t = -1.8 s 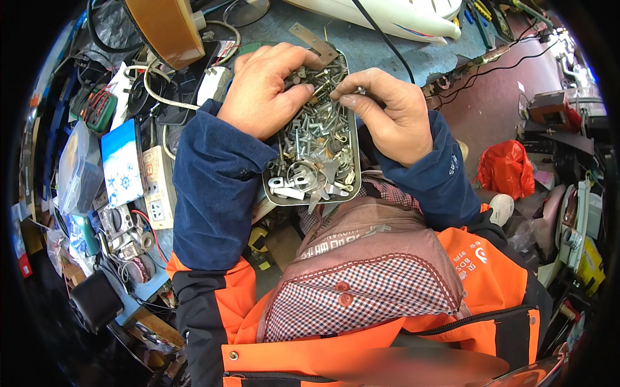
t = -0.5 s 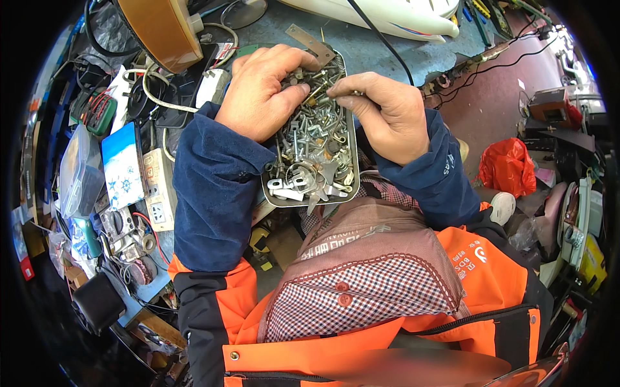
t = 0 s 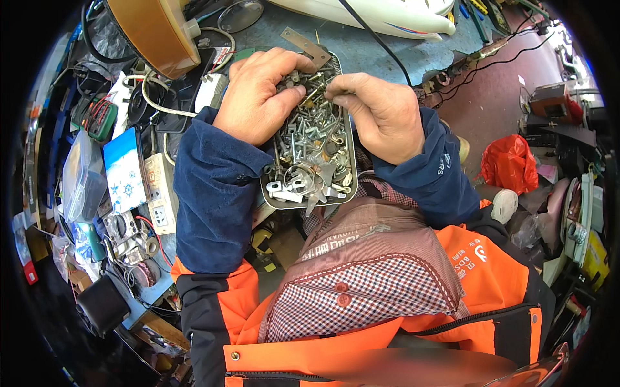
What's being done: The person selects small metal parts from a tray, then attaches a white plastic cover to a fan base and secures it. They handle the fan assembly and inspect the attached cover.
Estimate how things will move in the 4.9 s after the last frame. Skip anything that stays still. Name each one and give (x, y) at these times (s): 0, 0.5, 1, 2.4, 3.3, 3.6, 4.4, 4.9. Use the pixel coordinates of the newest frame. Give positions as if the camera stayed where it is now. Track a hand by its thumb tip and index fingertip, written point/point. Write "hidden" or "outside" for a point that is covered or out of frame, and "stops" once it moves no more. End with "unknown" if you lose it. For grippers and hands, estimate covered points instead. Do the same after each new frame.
right hand: (341, 99)/(332, 85) (336, 100)/(326, 88) (344, 90)/(333, 77) (337, 101)/(326, 83) (328, 119)/(312, 105) (334, 100)/(322, 84) (330, 114)/(314, 100) (336, 108)/(322, 94)

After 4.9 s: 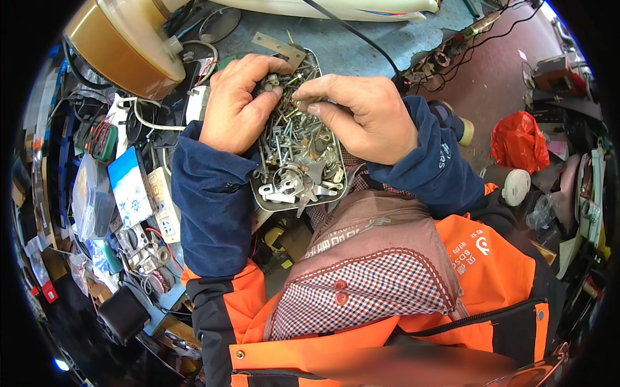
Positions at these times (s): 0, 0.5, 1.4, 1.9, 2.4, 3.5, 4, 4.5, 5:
left hand: (277, 90)/(286, 69) (280, 96)/(287, 68) (256, 132)/(258, 122) (232, 134)/(235, 123) (237, 133)/(242, 124) (244, 142)/(247, 133) (248, 143)/(248, 133) (247, 145)/(248, 134) (246, 147)/(254, 138)
right hand: (319, 106)/(302, 95) (326, 96)/(315, 80) (297, 88)/(289, 82) (273, 87)/(267, 84) (277, 87)/(276, 86) (281, 92)/(280, 91) (282, 95)/(283, 94) stops

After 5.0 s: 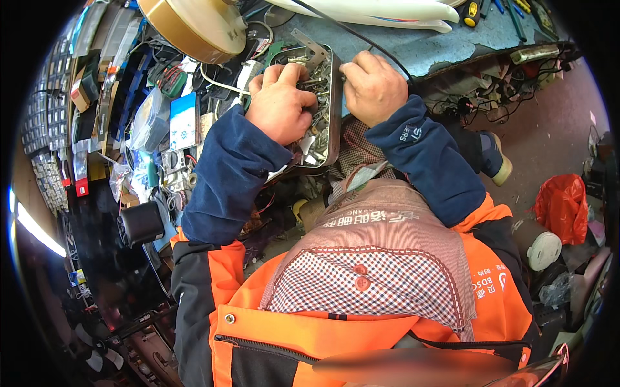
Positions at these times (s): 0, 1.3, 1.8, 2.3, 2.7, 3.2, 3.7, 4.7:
white fan with tan round base: (344, 8) (344, 8) (344, 8) (344, 8) (344, 8) (344, 8) (344, 8) outside
small metal fastener: hidden hidden hidden hidden hidden (297, 81) (353, 71) hidden
left hand: (301, 114)/(311, 108) (312, 115)/(315, 108) (309, 115)/(313, 106) (309, 118)/(309, 106) (302, 112)/(301, 102) (295, 86)/(294, 79) (344, 77)/(347, 65) outside
right hand: (348, 77)/(349, 76) (357, 81)/(352, 75) (353, 81)/(347, 75) (353, 82)/(345, 74) (344, 78)/(339, 71) (324, 92)/(322, 80) (367, 77)/(370, 69) (412, 10)/(411, 4)

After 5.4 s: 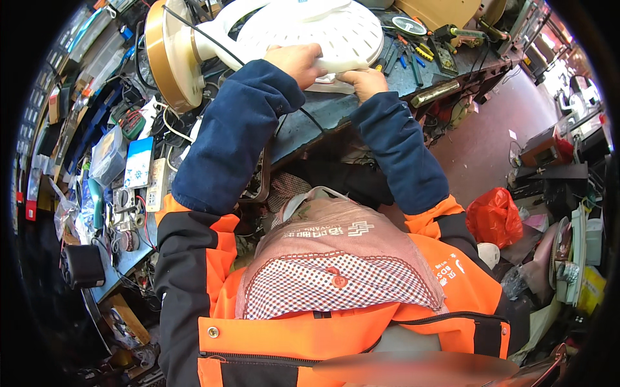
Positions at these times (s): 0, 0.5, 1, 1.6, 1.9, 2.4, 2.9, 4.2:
left hand: (322, 69)/(315, 59) (323, 70)/(317, 60) (322, 71)/(316, 59) (324, 70)/(317, 59) (323, 70)/(317, 59) (322, 73)/(315, 64) (318, 86)/(313, 74) (317, 85)/(300, 82)
right hand: (339, 76)/(337, 69) (343, 76)/(340, 69) (340, 74)/(339, 67) (342, 74)/(342, 67) (343, 73)/(344, 65) (368, 75)/(355, 80) (348, 67)/(339, 71) (346, 67)/(339, 70)

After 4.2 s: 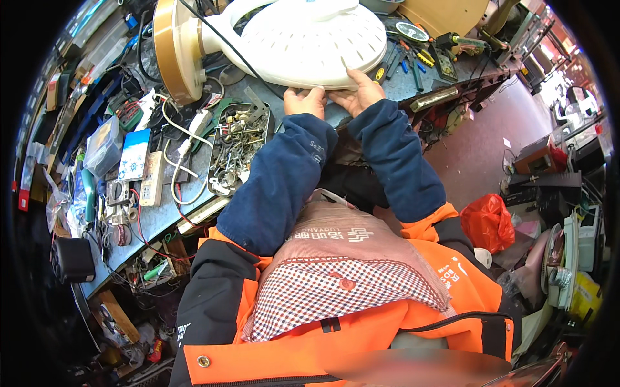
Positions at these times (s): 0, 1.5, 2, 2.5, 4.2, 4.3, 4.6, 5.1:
left hand: (320, 85)/(302, 81) (326, 83)/(300, 79) (321, 82)/(304, 81) (316, 84)/(306, 79) (298, 68)/(303, 76) (299, 68)/(303, 76) (300, 68)/(306, 80) (334, 103)/(312, 75)
right hand: (350, 69)/(342, 72) (348, 68)/(343, 70) (349, 68)/(343, 70) (348, 68)/(342, 71) (342, 75)/(332, 80) (343, 75)/(331, 80) (338, 72)/(335, 82) (341, 75)/(338, 85)

